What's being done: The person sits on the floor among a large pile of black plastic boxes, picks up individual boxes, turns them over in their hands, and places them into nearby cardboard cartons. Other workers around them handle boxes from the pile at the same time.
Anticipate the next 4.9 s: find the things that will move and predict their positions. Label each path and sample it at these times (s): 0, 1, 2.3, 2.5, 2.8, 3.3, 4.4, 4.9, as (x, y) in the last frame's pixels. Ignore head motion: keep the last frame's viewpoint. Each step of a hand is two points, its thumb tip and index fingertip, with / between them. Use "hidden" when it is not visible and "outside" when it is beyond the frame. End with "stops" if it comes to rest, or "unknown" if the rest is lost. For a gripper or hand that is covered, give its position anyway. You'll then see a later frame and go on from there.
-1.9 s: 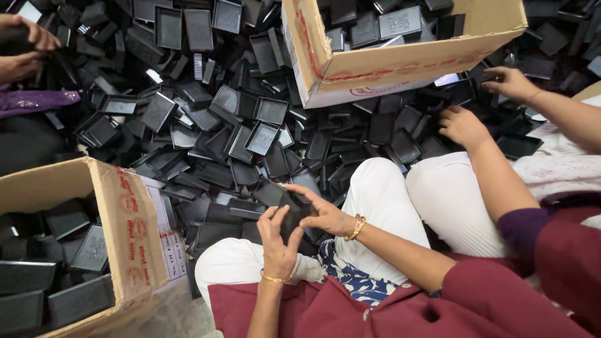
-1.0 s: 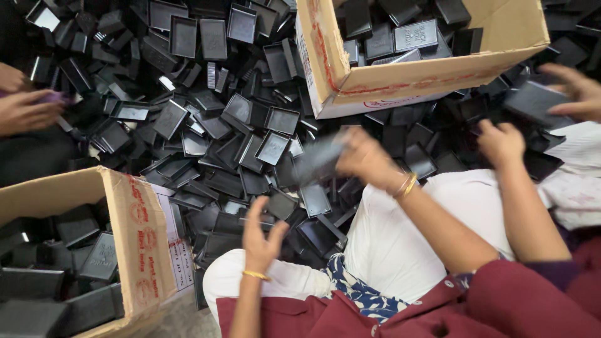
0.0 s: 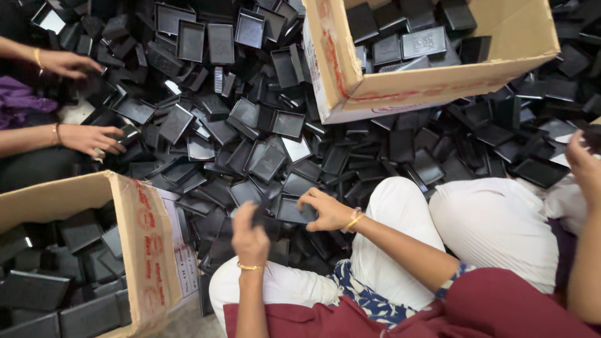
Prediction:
black plastic box: (264, 218) (307, 219) hidden hidden hidden hidden hidden hidden
black plastic box: hidden hidden (260, 204) (224, 207) (244, 223) (310, 221) (312, 205) hidden
black plastic box half: hidden hidden (270, 121) (271, 189) (306, 216) hidden hidden hidden
left hand: (261, 222)/(253, 207) (310, 243)/(300, 222) (267, 212)/(247, 199) (239, 227)/(220, 217) (252, 236)/(241, 219) (314, 237)/(303, 215) (329, 246)/(304, 206) (283, 205)/(267, 178)
right hand: (309, 227)/(301, 206) (322, 220)/(307, 179) (288, 140)/(283, 132) (292, 203)/(279, 196) (320, 222)/(314, 207) (331, 213)/(321, 184) (317, 206)/(316, 169) (300, 208)/(295, 185)

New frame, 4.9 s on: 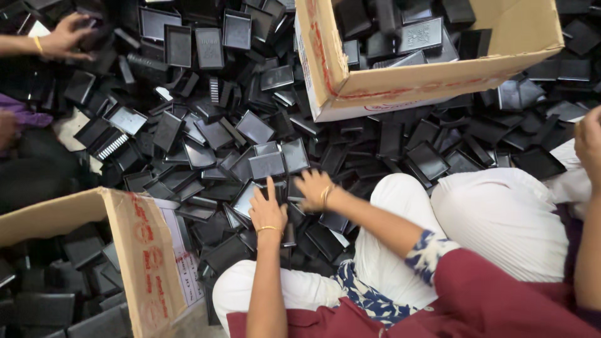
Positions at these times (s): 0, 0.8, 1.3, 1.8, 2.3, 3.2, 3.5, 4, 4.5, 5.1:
black plastic box: hidden (278, 206) (301, 224) (304, 208) hidden hidden hidden hidden hidden hidden
black plastic box half: hidden (326, 204) (309, 221) hidden hidden hidden hidden hidden hidden hidden
black plastic box: hidden hidden hidden hidden hidden (263, 179) (304, 209) (303, 200) hidden hidden
left hand: (285, 204)/(267, 178) (273, 221)/(258, 191) (318, 246)/(280, 202) (301, 223)/(290, 202) (292, 194)/(277, 181) (278, 194)/(259, 171) (311, 235)/(297, 203) (294, 221)/(285, 203) (291, 217)/(296, 194) (312, 235)/(300, 218)
right hand: (301, 206)/(295, 183) (330, 219)/(324, 176) (312, 246)/(300, 197) (313, 207)/(307, 180) (307, 197)/(302, 176) (325, 213)/(322, 166) (315, 215)/(315, 162) (319, 189)/(312, 172) (305, 244)/(298, 216) (311, 221)/(309, 194)

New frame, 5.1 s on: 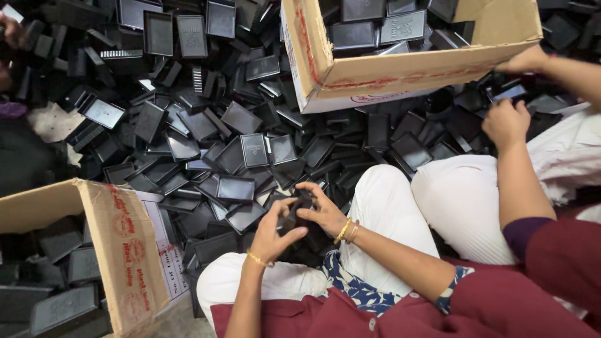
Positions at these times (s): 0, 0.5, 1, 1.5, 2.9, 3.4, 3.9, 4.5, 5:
black plastic box: (296, 211) (291, 212) (293, 205) (373, 16) hidden hidden hidden hidden hidden
black plastic box: hidden hidden hidden hidden (270, 216) (284, 199) (293, 170) hidden hidden
left hand: (301, 227)/(289, 211) (306, 226)/(283, 206) (297, 222)/(280, 199) (278, 220)/(276, 202) (263, 222)/(256, 207) (293, 210)/(276, 192) (292, 209)/(264, 182) (282, 164)/(278, 149) (255, 206)/(238, 187)
right hand: (301, 214)/(298, 187) (303, 222)/(288, 188) (302, 201)/(293, 179) (337, 111)/(357, 84) (280, 210)/(272, 193) (297, 196)/(286, 179) (332, 133)/(305, 125) (288, 134)/(278, 123) (303, 199)/(302, 180)

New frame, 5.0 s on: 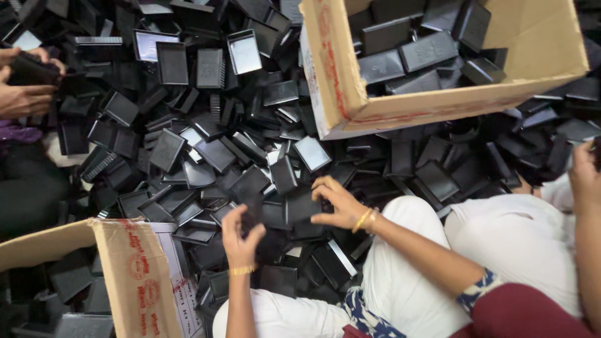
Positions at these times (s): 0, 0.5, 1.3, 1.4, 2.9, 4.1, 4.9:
black plastic box: (250, 216) (308, 236) hidden hidden hidden hidden hidden
black plastic box: hidden hidden (294, 173) (297, 184) (304, 242) hidden hidden
left hand: (266, 227)/(249, 207) (315, 261)/(300, 229) (301, 192)/(290, 174) (300, 205)/(292, 186) (308, 269)/(302, 244) (269, 194)/(276, 174) (235, 243)/(218, 222)
right hand: (315, 220)/(315, 200) (319, 231)/(309, 203) (290, 118)/(288, 89) (293, 114)/(292, 84) (328, 259)/(312, 206) (227, 137)/(201, 112) (315, 220)/(295, 185)

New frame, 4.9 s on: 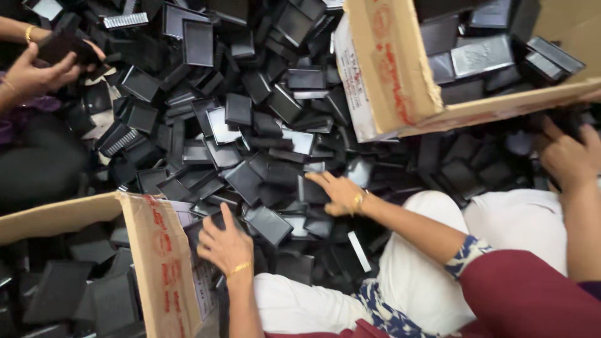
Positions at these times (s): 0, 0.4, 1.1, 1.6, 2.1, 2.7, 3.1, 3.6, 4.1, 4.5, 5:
black plastic box: hidden (291, 200) (295, 208) (310, 222) (317, 229) (329, 231) hidden hidden hidden hidden hidden
black plastic box: hidden hidden hidden hidden hidden hidden hidden hidden (272, 207) (314, 216) (322, 223)
left hand: (245, 228)/(229, 206) (289, 223)/(282, 193) (297, 217)/(274, 209) (321, 237)/(296, 213) (330, 255)/(309, 224) (335, 251)/(323, 222) (265, 209)/(269, 188) (260, 215)/(262, 194) (284, 227)/(258, 204) (315, 240)/(303, 210) (328, 244)/(316, 214)
right hand: (326, 211)/(309, 174) (336, 241)/(311, 211) (324, 222)/(317, 183) (330, 236)/(312, 195) (332, 242)/(317, 199) (334, 237)/(323, 200) (405, 126)/(383, 113) (320, 193)/(309, 189) (327, 200)/(313, 189) (335, 232)/(323, 191) (340, 211)/(341, 175)

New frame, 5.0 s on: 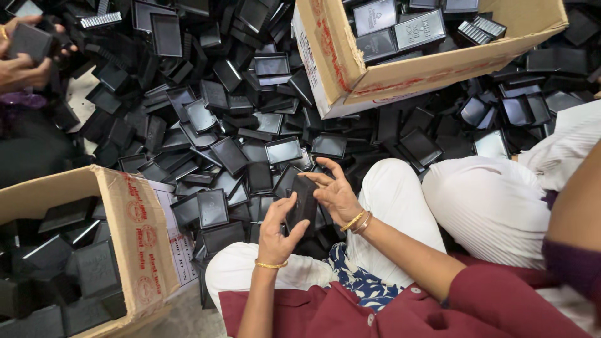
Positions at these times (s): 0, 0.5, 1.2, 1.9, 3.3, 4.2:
black plastic box: (301, 205) (339, 142) hidden hidden hidden hidden
black plastic box: hidden hidden (235, 178) (291, 210) hidden hidden
black plastic box: hidden hidden hidden hidden (237, 212) (293, 210)
left hand: (307, 223)/(294, 195) (275, 204)/(269, 188) (279, 200)/(260, 185) (296, 233)/(287, 203) (252, 213)/(222, 203) (302, 228)/(291, 206)
right hand: (317, 192)/(319, 159) (351, 155)/(345, 132) (255, 163)/(260, 149) (311, 221)/(293, 184) (244, 136)/(253, 115) (314, 229)/(297, 182)

